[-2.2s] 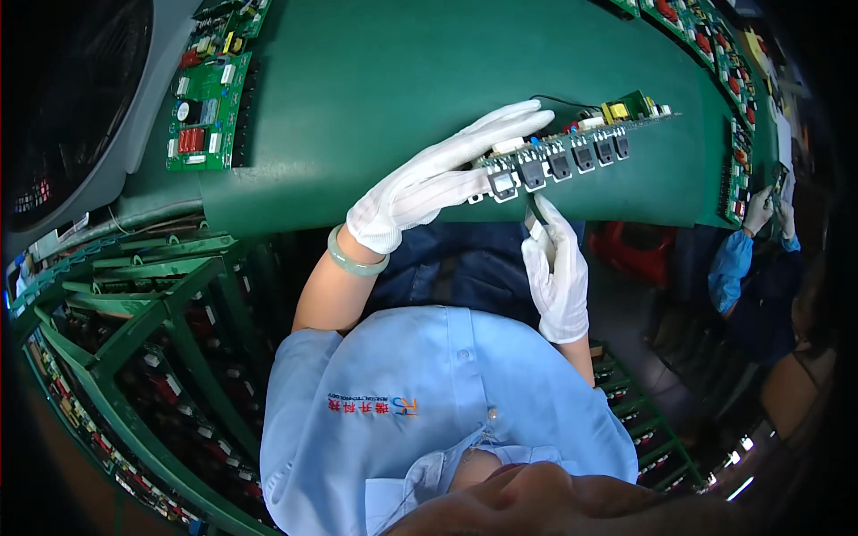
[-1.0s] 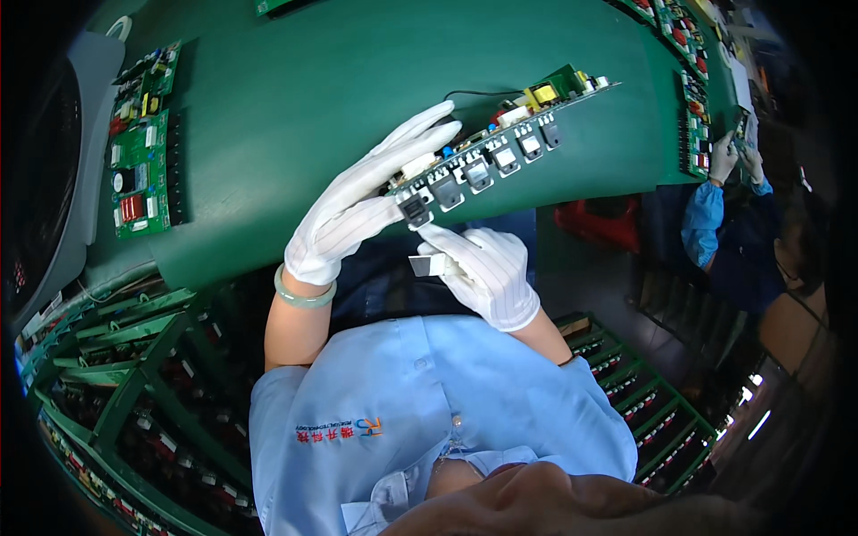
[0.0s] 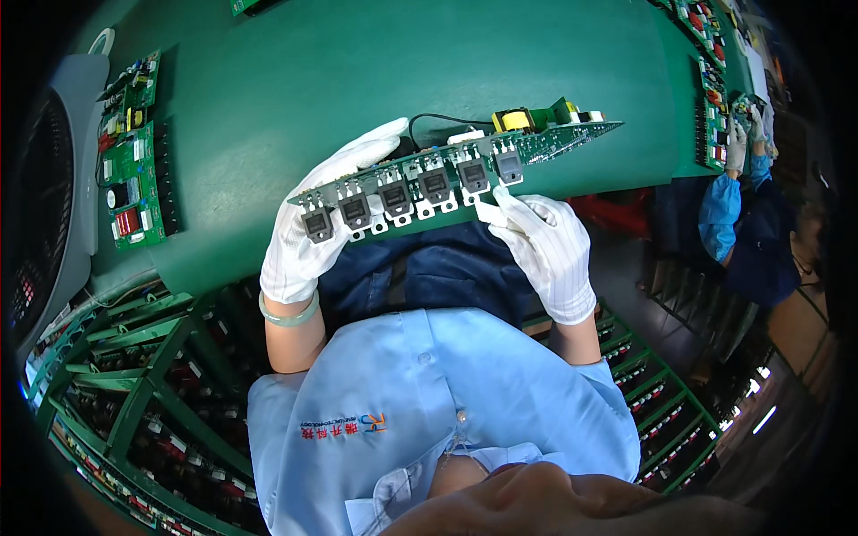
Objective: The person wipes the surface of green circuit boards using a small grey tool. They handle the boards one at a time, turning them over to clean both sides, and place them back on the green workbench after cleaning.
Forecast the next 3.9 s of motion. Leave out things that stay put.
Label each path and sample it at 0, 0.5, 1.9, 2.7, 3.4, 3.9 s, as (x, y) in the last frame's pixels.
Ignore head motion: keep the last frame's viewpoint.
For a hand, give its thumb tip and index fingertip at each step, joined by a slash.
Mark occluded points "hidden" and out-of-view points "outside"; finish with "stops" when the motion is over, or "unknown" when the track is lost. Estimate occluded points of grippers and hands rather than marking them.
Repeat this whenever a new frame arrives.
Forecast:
green circuit board: (453, 163) (452, 171) (451, 179) stops
left hand: (351, 219)/(387, 144) (352, 221)/(393, 142) (375, 219)/(394, 140) (372, 222)/(393, 137) stops

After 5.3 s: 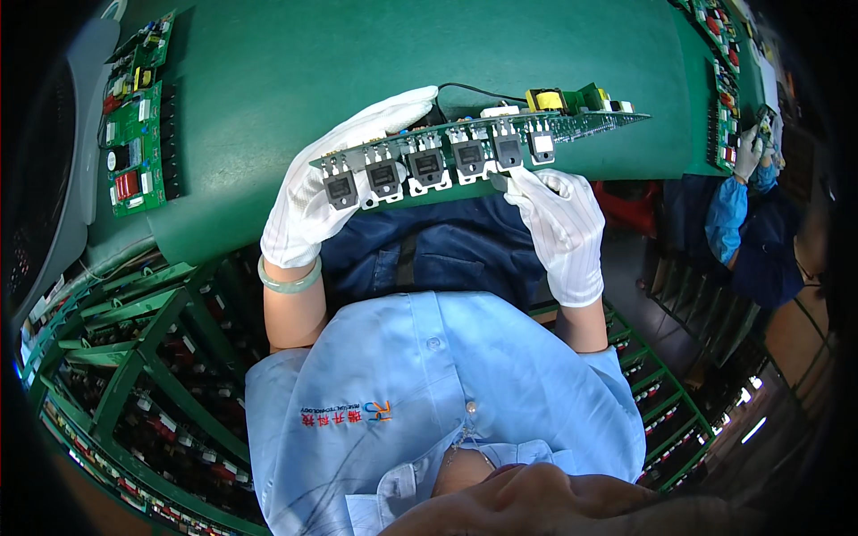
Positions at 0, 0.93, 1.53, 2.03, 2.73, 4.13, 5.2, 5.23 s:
green circuit board: (479, 146) (478, 146) (478, 147) (480, 147) (442, 65) (455, 115) (460, 107) (460, 108)
small grey blade tool with taped handle: (507, 185) (509, 186) (525, 196) (502, 228) hidden (444, 235) (521, 220) (518, 221)
left hand: (383, 185)/(413, 103) (349, 181)/(417, 104) (392, 184)/(416, 101) (369, 199)/(423, 118) (394, 118)/(364, 69) (343, 123)/(329, 62) (335, 108)/(321, 53) (333, 107)/(320, 53)
right hand: (525, 205)/(522, 175) (523, 205)/(523, 175) (518, 209)/(507, 177) (507, 220)/(495, 219) (429, 239)/(459, 164) (440, 224)/(428, 157) (532, 202)/(529, 147) (529, 203)/(525, 148)

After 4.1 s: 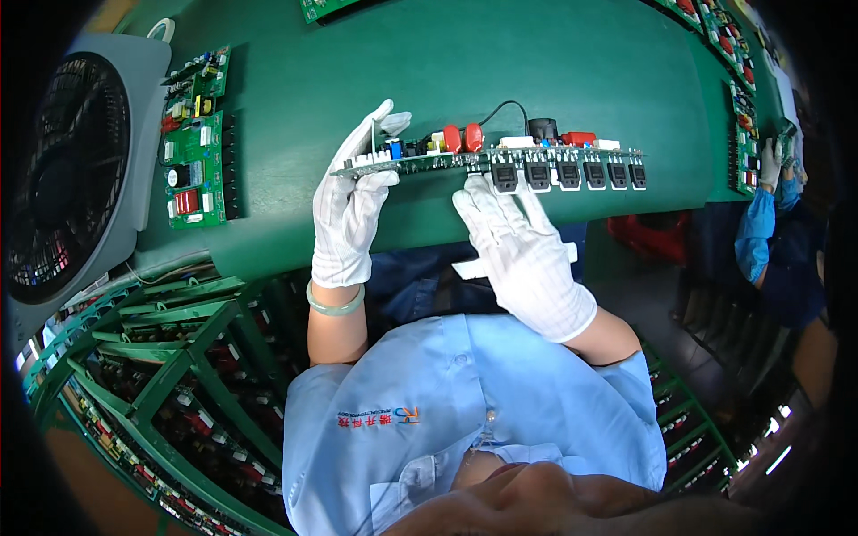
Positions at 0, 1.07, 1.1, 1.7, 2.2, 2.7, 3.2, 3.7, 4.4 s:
green circuit board: (489, 161) (494, 154) (493, 155) (469, 145) (470, 151) (486, 169) (495, 182) stops
small grey blade tool with taped handle: (480, 267) (549, 254) (547, 255) (648, 184) (644, 184) (620, 178) (571, 230) (552, 227) (542, 229)
left hand: (395, 168)/(379, 109) (387, 154)/(372, 102) (386, 153)/(371, 101) (361, 157)/(345, 107) (364, 175)/(350, 112) (406, 209)/(383, 134) (418, 232)/(388, 177) (420, 234)/(390, 179) (423, 235)/(400, 182)
right hand: (477, 257)/(467, 196) (559, 238)/(555, 187) (557, 238)/(552, 188) (637, 161)/(618, 140) (626, 160)/(611, 145) (608, 170)/(622, 142) (558, 228)/(573, 212) (538, 226)/(554, 216) (532, 231)/(547, 216)

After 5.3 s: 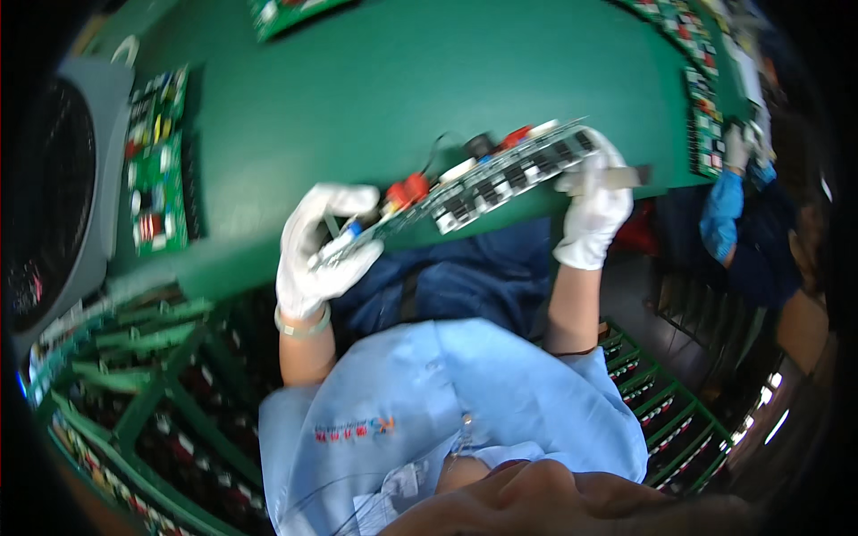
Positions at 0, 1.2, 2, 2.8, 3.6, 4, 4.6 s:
green circuit board: (459, 188) (418, 129) (416, 134) (417, 133) (413, 135) (412, 148) (414, 154)
small grey blade tool with taped handle: (619, 177) (559, 104) (559, 114) (563, 112) (560, 109) (581, 133) (588, 142)
left hand: (375, 246)/(360, 201) (277, 169)/(302, 140) (285, 168)/(307, 135) (267, 164)/(299, 133) (324, 179)/(294, 140) (295, 173)/(309, 142) (287, 170)/(304, 144)
right hand: (590, 151)/(583, 133) (531, 110)/(505, 94) (534, 119)/(504, 104) (535, 112)/(511, 101) (528, 114)/(513, 103) (542, 128)/(524, 120) (546, 138)/(528, 126)

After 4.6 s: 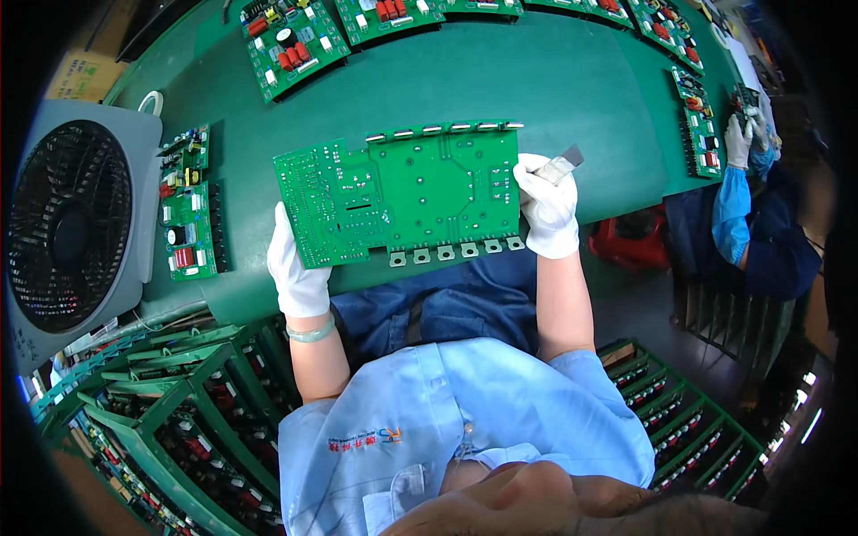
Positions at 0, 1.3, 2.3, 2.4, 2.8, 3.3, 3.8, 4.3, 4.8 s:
green circuit board: (399, 196) (398, 194) (403, 194) (403, 193) (401, 193) (401, 198) (397, 206) (397, 215) (400, 223)
small grey blade tool with taped handle: (559, 166) (557, 146) (558, 146) (558, 145) (558, 148) (565, 165) (565, 174) stops
left hand: (296, 214)/(310, 191) (283, 229)/(313, 184) (282, 229)/(311, 184) (283, 229)/(311, 185) (279, 224)/(308, 187) (274, 220)/(308, 195) (274, 228)/(301, 182) (269, 245)/(288, 190) (275, 251)/(297, 201)
right hand: (519, 168)/(502, 160) (523, 155)/(509, 141) (524, 152)/(511, 139) (524, 152)/(511, 139) (521, 155)/(508, 141) (532, 164)/(514, 151) (530, 169)/(506, 166) (523, 174)/(508, 169) (517, 180)/(508, 161)

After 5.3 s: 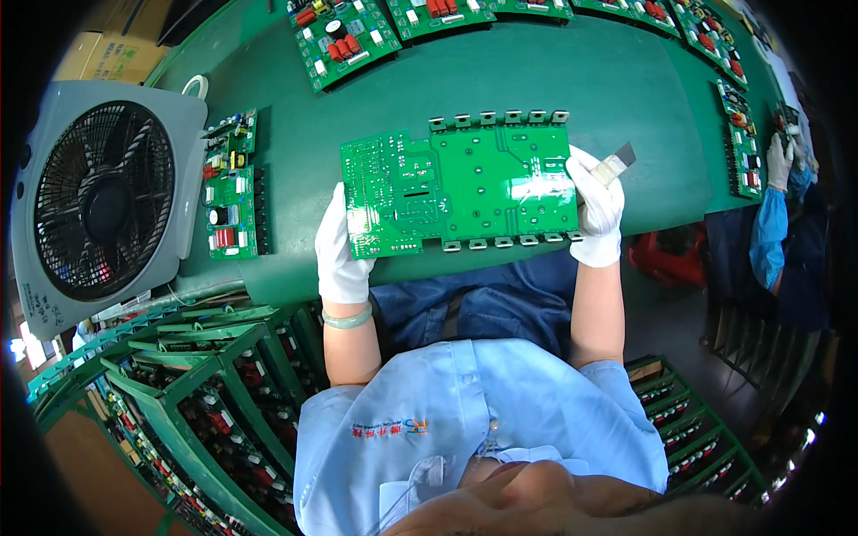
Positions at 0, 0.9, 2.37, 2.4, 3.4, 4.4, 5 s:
green circuit board: (459, 186) (456, 187) (464, 214) (465, 214) (463, 215) (444, 234) (452, 223)
small grey blade tool with taped handle: (611, 166) (610, 165) (548, 203) (549, 203) (550, 202) (623, 224) (564, 257)
left hand: (338, 200)/(362, 179) (330, 191)/(361, 173) (372, 177)/(383, 148) (372, 176)/(383, 148) (372, 176)/(383, 148) (380, 159)/(400, 140) (424, 135)/(449, 122)
right hand: (572, 162)/(554, 144) (570, 164)/(553, 147) (561, 219)/(568, 208) (560, 220)/(567, 208) (559, 218)/(566, 204) (625, 244)/(630, 207) (568, 264)/(567, 252)

